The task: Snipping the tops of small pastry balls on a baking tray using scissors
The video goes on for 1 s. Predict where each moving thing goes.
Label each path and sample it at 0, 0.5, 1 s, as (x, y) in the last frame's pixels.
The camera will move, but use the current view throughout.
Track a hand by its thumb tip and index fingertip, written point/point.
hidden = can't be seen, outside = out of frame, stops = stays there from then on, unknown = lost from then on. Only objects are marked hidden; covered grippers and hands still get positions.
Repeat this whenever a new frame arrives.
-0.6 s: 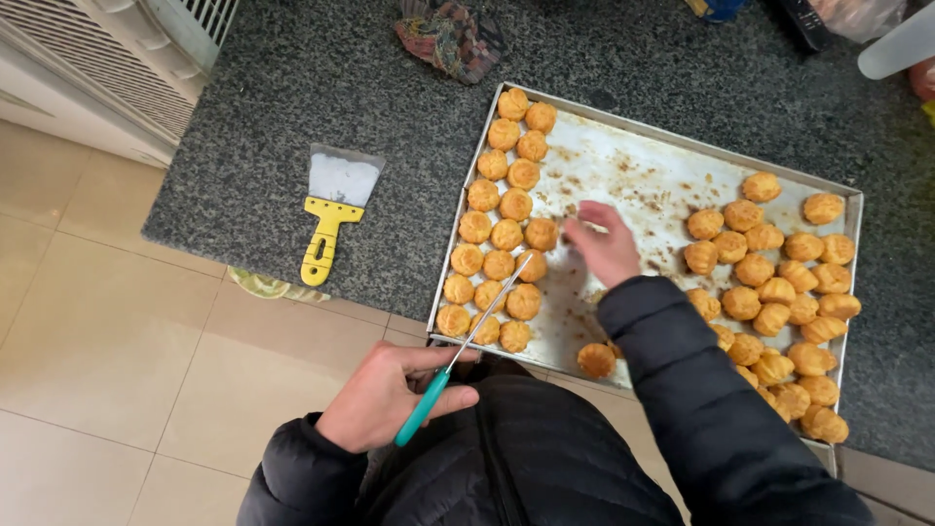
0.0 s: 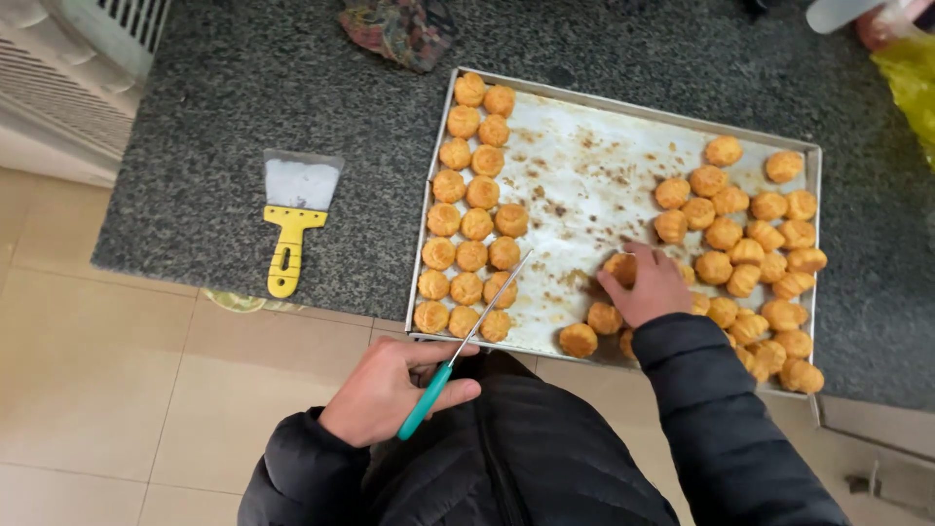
teal-handled scissors: (447, 367) (485, 376) (555, 381)
golden pastry ball: (621, 270) (603, 259) (633, 261)
left hand: (478, 391)/(478, 355) (510, 408)/(515, 369) (587, 409)/(580, 366)
right hand: (600, 274)/(625, 247) (627, 252)/(590, 239) (660, 243)/(616, 244)

